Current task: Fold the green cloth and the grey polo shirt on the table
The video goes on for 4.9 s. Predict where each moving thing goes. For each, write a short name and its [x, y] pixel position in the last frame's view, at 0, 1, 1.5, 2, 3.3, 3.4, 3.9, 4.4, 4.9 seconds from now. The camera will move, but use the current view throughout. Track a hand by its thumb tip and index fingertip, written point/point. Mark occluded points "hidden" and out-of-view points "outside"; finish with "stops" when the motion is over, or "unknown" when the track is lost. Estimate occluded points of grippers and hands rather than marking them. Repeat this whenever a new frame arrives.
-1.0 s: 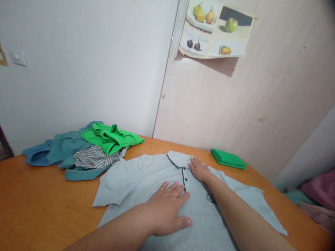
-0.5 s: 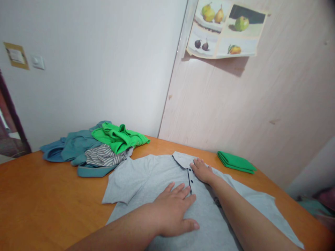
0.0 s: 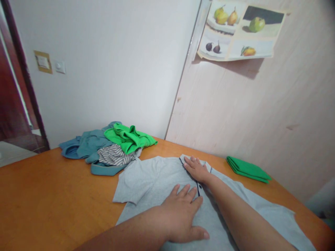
left hand: [216, 241]/[205, 199] [193, 194]/[189, 181] [184, 189]/[175, 173] unknown
right hand: [184, 164]/[185, 158] [214, 164]/[211, 165] [218, 182]/[225, 180] unknown

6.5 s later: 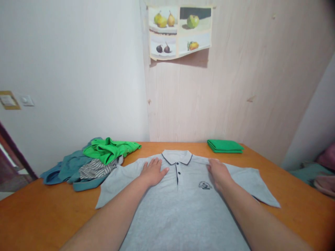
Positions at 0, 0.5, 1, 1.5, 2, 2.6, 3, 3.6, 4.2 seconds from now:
right hand: [209, 159]/[205, 158] [209, 158]/[208, 160] [209, 158]/[209, 159] [204, 161]/[204, 162] [212, 158]/[213, 158] [193, 171]/[192, 165] [188, 176]/[189, 167] [182, 188]/[180, 192] [181, 190]/[182, 193]

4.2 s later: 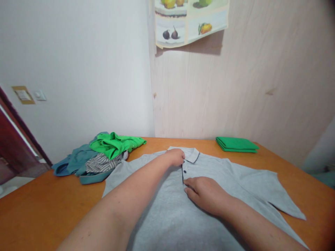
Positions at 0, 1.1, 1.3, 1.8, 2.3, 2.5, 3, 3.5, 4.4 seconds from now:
grey polo shirt: [184, 204] [184, 203] [183, 203] [183, 203] [183, 203] [183, 203] [183, 203] [183, 203] [181, 213]
left hand: [182, 162]/[184, 162] [180, 158]/[181, 157] [170, 154]/[171, 157] [169, 171]/[163, 163] [152, 160]/[150, 161] [155, 159]/[154, 160] [164, 159]/[161, 157] [167, 161]/[162, 156] [137, 155]/[140, 157]
right hand: [187, 189]/[187, 192] [187, 189]/[185, 188] stops

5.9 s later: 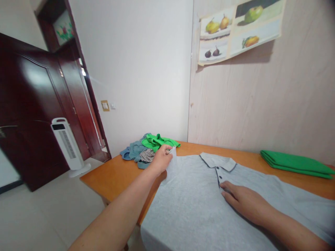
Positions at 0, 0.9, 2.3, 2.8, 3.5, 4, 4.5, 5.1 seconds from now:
grey polo shirt: [216, 211] [217, 210] [219, 210] [219, 209] [220, 208] [218, 205] [218, 203] [219, 200]
left hand: [173, 156]/[173, 150] [194, 177]/[198, 172] [200, 180]/[196, 180] [200, 178]/[196, 174] [189, 158]/[191, 159] [187, 165]/[188, 164] unknown

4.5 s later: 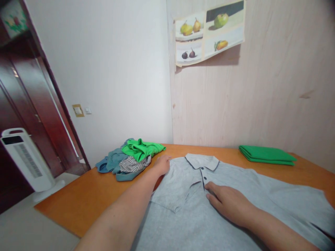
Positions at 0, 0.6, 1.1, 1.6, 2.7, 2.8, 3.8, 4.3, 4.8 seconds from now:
right hand: [209, 195]/[207, 192] [209, 195]/[207, 192] [210, 196]/[208, 192] [210, 195]/[207, 192] [209, 195]/[206, 191] [209, 195]/[206, 190] [241, 169]/[241, 168] [255, 158]/[256, 154] [281, 166]/[281, 165]

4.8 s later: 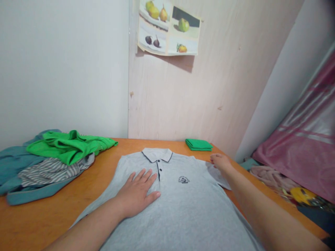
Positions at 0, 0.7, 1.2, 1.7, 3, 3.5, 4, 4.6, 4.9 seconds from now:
right hand: [207, 153]/[207, 152] [187, 160]/[187, 157] [174, 152]/[173, 154] [179, 149]/[177, 149] [221, 163]/[223, 166] [214, 148]/[214, 149] [190, 154]/[190, 154] [209, 157]/[208, 160] [208, 171]/[210, 175]

